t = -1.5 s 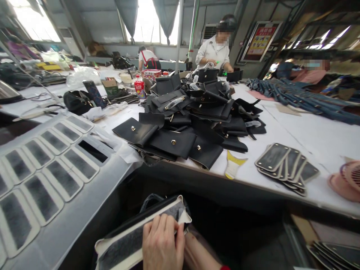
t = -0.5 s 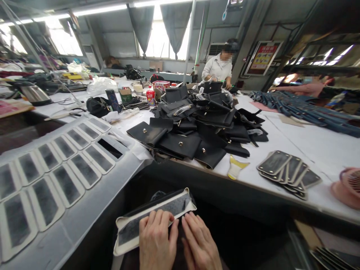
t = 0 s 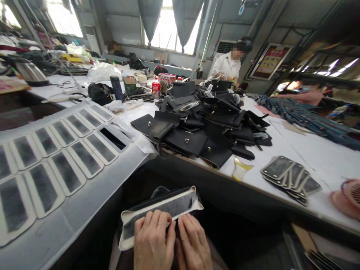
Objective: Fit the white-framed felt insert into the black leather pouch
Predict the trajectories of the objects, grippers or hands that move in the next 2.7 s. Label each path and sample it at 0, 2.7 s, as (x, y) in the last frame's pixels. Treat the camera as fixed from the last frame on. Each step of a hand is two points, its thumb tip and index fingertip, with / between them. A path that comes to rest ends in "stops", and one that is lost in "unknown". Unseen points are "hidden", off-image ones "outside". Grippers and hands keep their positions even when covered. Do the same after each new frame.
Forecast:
left hand: (168, 221)/(172, 227) (111, 226)/(125, 222)
right hand: (183, 239)/(178, 220) (167, 247)/(159, 230)

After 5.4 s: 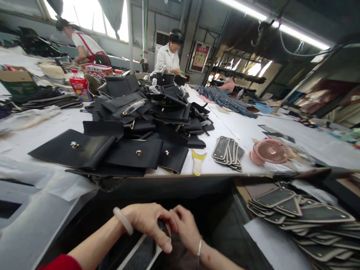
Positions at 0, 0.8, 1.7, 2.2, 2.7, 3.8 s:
white-framed felt insert: (143, 253) outside outside (136, 267) (138, 264) outside
black leather pouch: (124, 249) outside (113, 267) (114, 265) (112, 266) outside
yellow scraper tool: (198, 160) (223, 180) (205, 257) (178, 256) (174, 256) (160, 260)
left hand: (168, 263)/(177, 236) (167, 258)/(178, 226) (167, 252)/(178, 217) (165, 247)/(175, 212) (164, 245)/(176, 210) (162, 235)/(174, 202)
right hand: (176, 198)/(178, 208) (221, 187)/(214, 181) outside (177, 241)/(181, 260) (171, 240)/(178, 263) (161, 243)/outside

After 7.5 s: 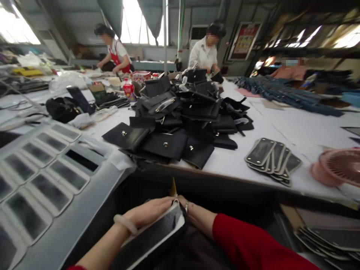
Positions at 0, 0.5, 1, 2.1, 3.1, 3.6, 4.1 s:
white-framed felt insert: hidden (151, 242) (150, 243) (160, 228) (162, 230) (150, 243) (149, 244)
black leather pouch: hidden (164, 252) (168, 250) (181, 232) (175, 241) (167, 254) (162, 257)
yellow scraper tool: hidden hidden hidden (184, 204) (185, 211) (186, 227) (188, 201)

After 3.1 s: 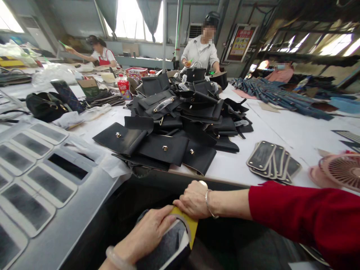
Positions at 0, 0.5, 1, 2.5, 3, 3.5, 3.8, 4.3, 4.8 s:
white-framed felt insert: (165, 246) (152, 261) (151, 264) hidden outside outside stops
black leather pouch: (180, 259) outside outside hidden outside outside outside outside outside
yellow scraper tool: (189, 221) (191, 239) (193, 211) (160, 232) outside outside outside outside outside
left hand: (177, 215)/(177, 227) (174, 214)/(179, 227) (175, 221)/(168, 229) unknown
right hand: (174, 204)/(188, 207) (181, 215)/(192, 226) (191, 197)/(184, 213) (149, 226)/(164, 223) (83, 263)/(105, 254) outside outside outside outside

